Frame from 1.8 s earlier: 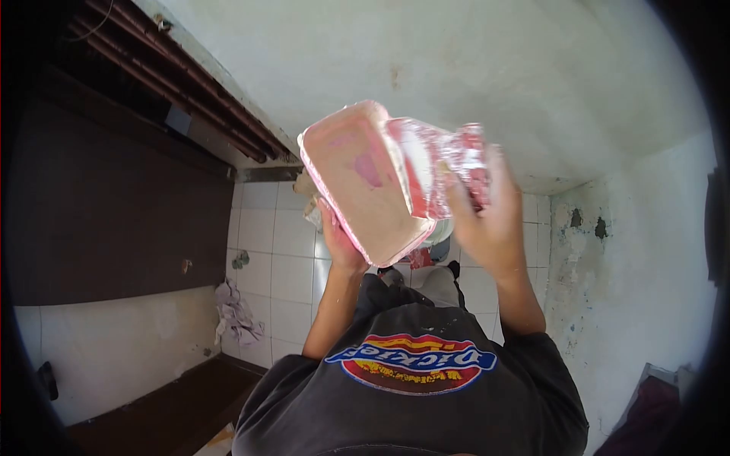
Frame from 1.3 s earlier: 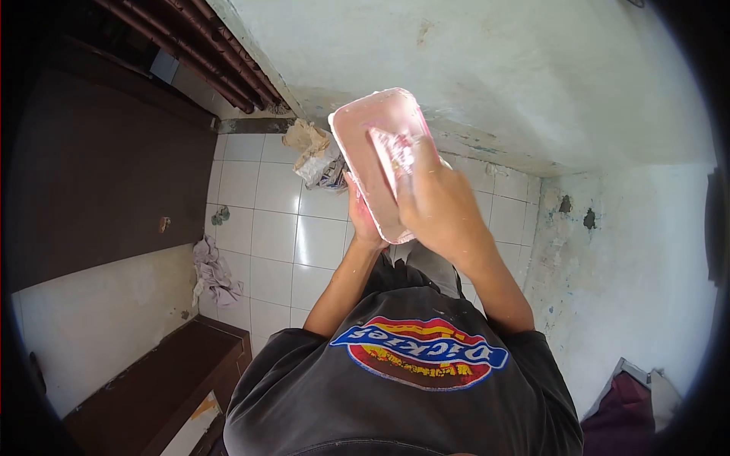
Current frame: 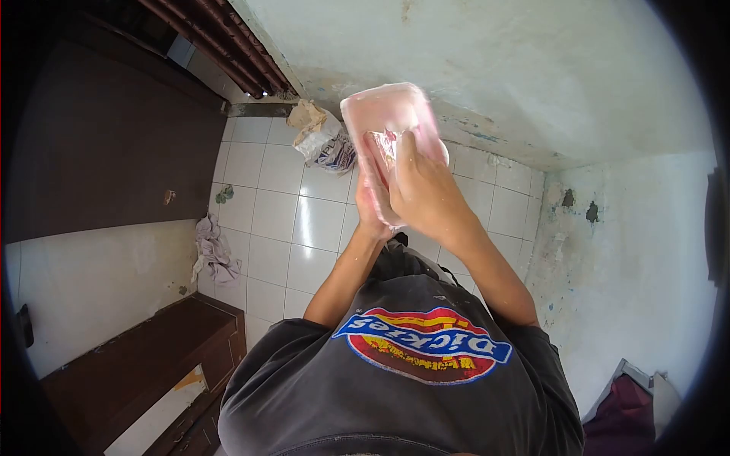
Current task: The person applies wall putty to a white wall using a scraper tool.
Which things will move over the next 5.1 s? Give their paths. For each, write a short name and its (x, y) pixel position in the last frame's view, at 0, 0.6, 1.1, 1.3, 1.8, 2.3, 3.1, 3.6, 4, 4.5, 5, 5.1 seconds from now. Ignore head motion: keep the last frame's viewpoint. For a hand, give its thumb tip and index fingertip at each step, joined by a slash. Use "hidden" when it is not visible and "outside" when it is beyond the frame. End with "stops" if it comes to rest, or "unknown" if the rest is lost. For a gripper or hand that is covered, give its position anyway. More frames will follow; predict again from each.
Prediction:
pink plastic putty tub: (388, 148) (406, 156) (420, 162) (404, 143) (322, 90) (292, 93) (246, 118) (209, 88) (200, 75) (209, 69) stops
red putty-covered scraper: (387, 155) (432, 156) (433, 147) (416, 127) (370, 67) (366, 81) outside outside hidden outside outside outside
right hand: (403, 168)/(409, 137) (439, 172)/(447, 149) (444, 165)/(455, 134) (429, 140)/(441, 110) (378, 59)/(387, 48) (376, 73)/(390, 60) outside outside outside outside outside outside

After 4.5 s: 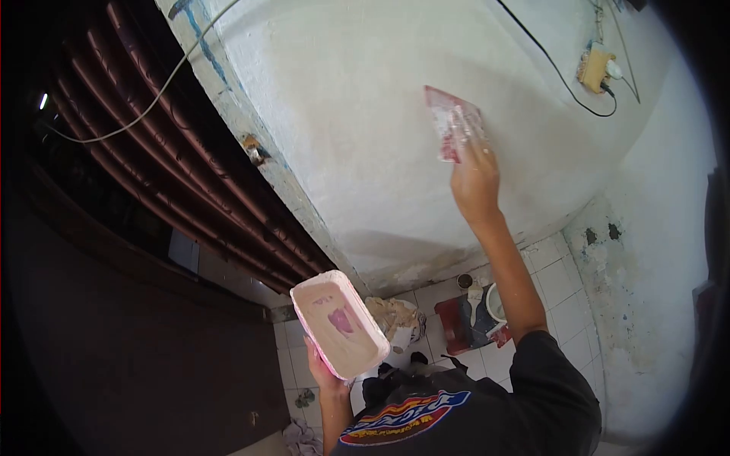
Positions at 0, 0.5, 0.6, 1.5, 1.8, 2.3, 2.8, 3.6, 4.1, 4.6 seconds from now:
pink plastic putty tub: (340, 325) (348, 325) (349, 325) (320, 289) (324, 283) (342, 279) (362, 297) (366, 296) (362, 296) (357, 299)
red putty-covered scraper: (453, 121) (432, 143) (412, 174) (382, 226) (386, 258) (395, 285) (412, 300) (422, 246) (408, 290) (401, 325)
left hand: (305, 339)/(324, 318) (317, 342)/(333, 320) (317, 341)/(333, 320) (284, 301)/(302, 282) (288, 289)/(307, 273) (306, 278)/(336, 265) (328, 298)/(355, 286) (332, 296)/(356, 286) (341, 286)/(362, 284) (335, 292)/(351, 288)
right hand: (460, 151)/(453, 124) (436, 176)/(430, 151) (424, 189)/(416, 167) (396, 237)/(391, 224) (389, 276)/(391, 261) (386, 296)/(392, 273) (408, 307)/(405, 288) (431, 239)/(437, 226) (412, 280)/(412, 264) (404, 315)/(397, 313)

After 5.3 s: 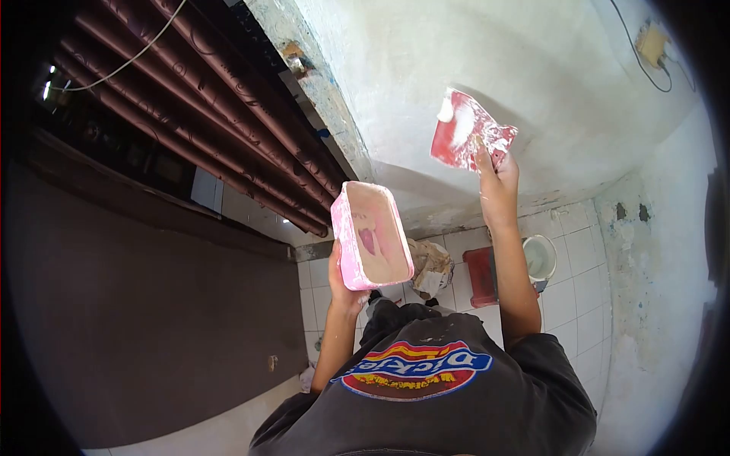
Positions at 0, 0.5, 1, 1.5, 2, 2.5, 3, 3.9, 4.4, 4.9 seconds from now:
pink plastic putty tub: (372, 236) (318, 240) (316, 232) (333, 229) (342, 230) (350, 229) (375, 234) (379, 239) (369, 235) (366, 240)
red putty-covered scraper: (468, 133) (442, 112) (373, 125) (374, 116) (422, 116) (426, 103) (495, 105) (530, 108) (522, 116) (522, 112)
left hand: (336, 244)/(358, 229) (283, 242)/(307, 228) (282, 228)/(308, 222) (297, 225)/(324, 219) (306, 225)/(333, 220) (314, 223)/(343, 216) (337, 233)/(364, 223) (342, 244)/(367, 231) (331, 236)/(359, 226) (325, 240)/(352, 230)
right hand: (480, 146)/(478, 136) (438, 135)/(441, 121) (373, 153)/(378, 135) (379, 148)/(386, 129) (422, 147)/(435, 124) (423, 136)/(430, 114) (482, 127)/(494, 107) (512, 128)/(516, 115) (514, 136)/(518, 122) (514, 131)/(515, 121)

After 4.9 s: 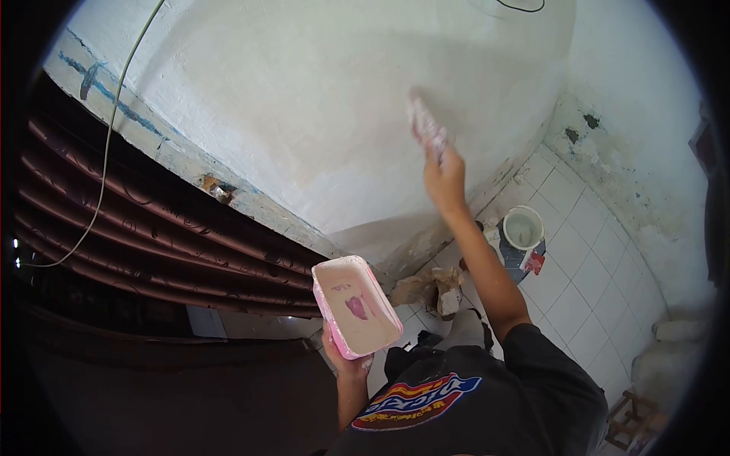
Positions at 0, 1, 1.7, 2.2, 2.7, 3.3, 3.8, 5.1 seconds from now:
pink plastic putty tub: (357, 307) (406, 292) (385, 312) (359, 327) (353, 332) (356, 329) (363, 321) (387, 302)
red putty-covered scraper: (427, 124) (378, 147) (400, 136) (367, 190) (359, 181) (399, 152) (411, 145) (413, 151)
left hand: (323, 324)/(342, 304) (378, 320)/(390, 295) (362, 344)/(372, 316) (334, 356)/(345, 331) (327, 356)/(340, 332) (327, 351)/(342, 326) (333, 343)/(348, 319) (361, 328)/(376, 302)
right hand: (429, 146)/(426, 135) (400, 169)/(386, 139) (410, 160)/(399, 136) (385, 205)/(370, 187) (378, 199)/(361, 177) (399, 172)/(408, 148) (410, 164)/(410, 150) (429, 168)/(427, 149)

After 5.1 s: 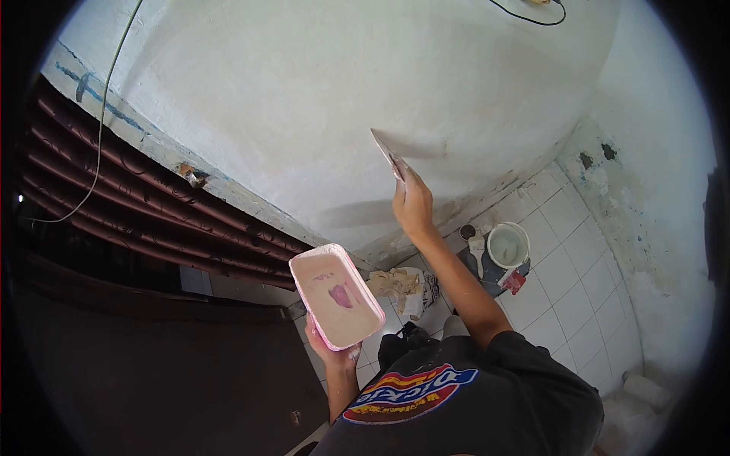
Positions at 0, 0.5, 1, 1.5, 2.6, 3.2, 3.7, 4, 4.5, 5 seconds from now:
pink plastic putty tub: (336, 296) (330, 299) (333, 289) (393, 251) (413, 261) (414, 274) (379, 273) (372, 278) (371, 286) (375, 287)
red putty-covered scraper: (389, 156) (382, 150) (394, 154) (443, 188) (454, 177) (458, 280) (457, 174) (456, 120) (490, 106) (490, 114)
left hand: (307, 316)/(327, 295) (302, 318)/(320, 297) (310, 311)/(323, 286) (361, 286)/(367, 257) (382, 291)/(392, 263) (389, 277)/(396, 271) (351, 289)/(364, 270) (342, 290)/(358, 271) stops
right hand: (403, 176)/(404, 156) (392, 172)/(392, 153) (404, 171)/(404, 157) (460, 207)/(447, 196) (469, 162)/(463, 148) (455, 271)/(443, 265) (470, 175)/(461, 164) (452, 142)/(450, 135) (491, 128)/(491, 117) (486, 132)/(488, 122)

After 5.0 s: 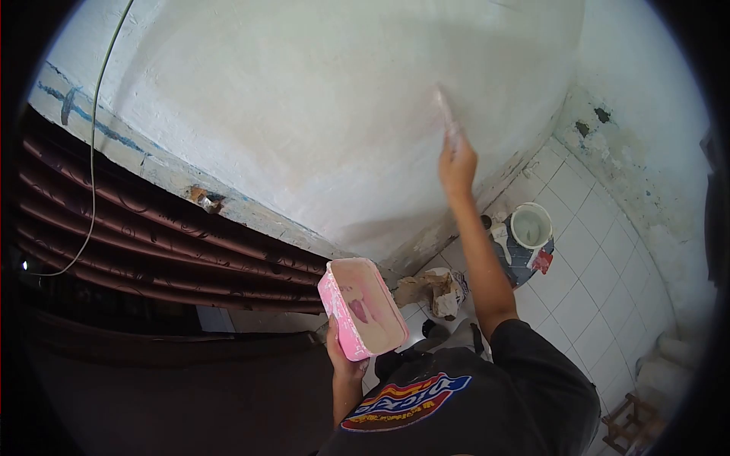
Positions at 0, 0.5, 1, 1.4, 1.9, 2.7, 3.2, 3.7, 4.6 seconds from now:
pink plastic putty tub: (363, 309) (366, 307) (361, 311) (365, 300) (411, 301) (428, 371) (427, 376) (423, 375) (418, 359)
red putty-covered scraper: (448, 116) (437, 135) (425, 152) (429, 179) (465, 112) (423, 153) (424, 157) (421, 159) (441, 121)
left hand: (330, 319)/(349, 300) (332, 317)/(350, 298) (328, 321)/(346, 302) (331, 316)/(348, 294) (381, 326)/(391, 303) (405, 395)/(411, 373) (405, 401)/(410, 379) (400, 399)/(408, 377) (395, 385)/(400, 363)
right hand: (448, 136)/(449, 124) (439, 155)/(441, 139) (427, 169)/(430, 154) (439, 186)/(431, 180) (472, 133)/(465, 123) (434, 167)/(424, 151) (436, 171)/(424, 156) (435, 174)/(421, 158) (447, 146)/(441, 120)

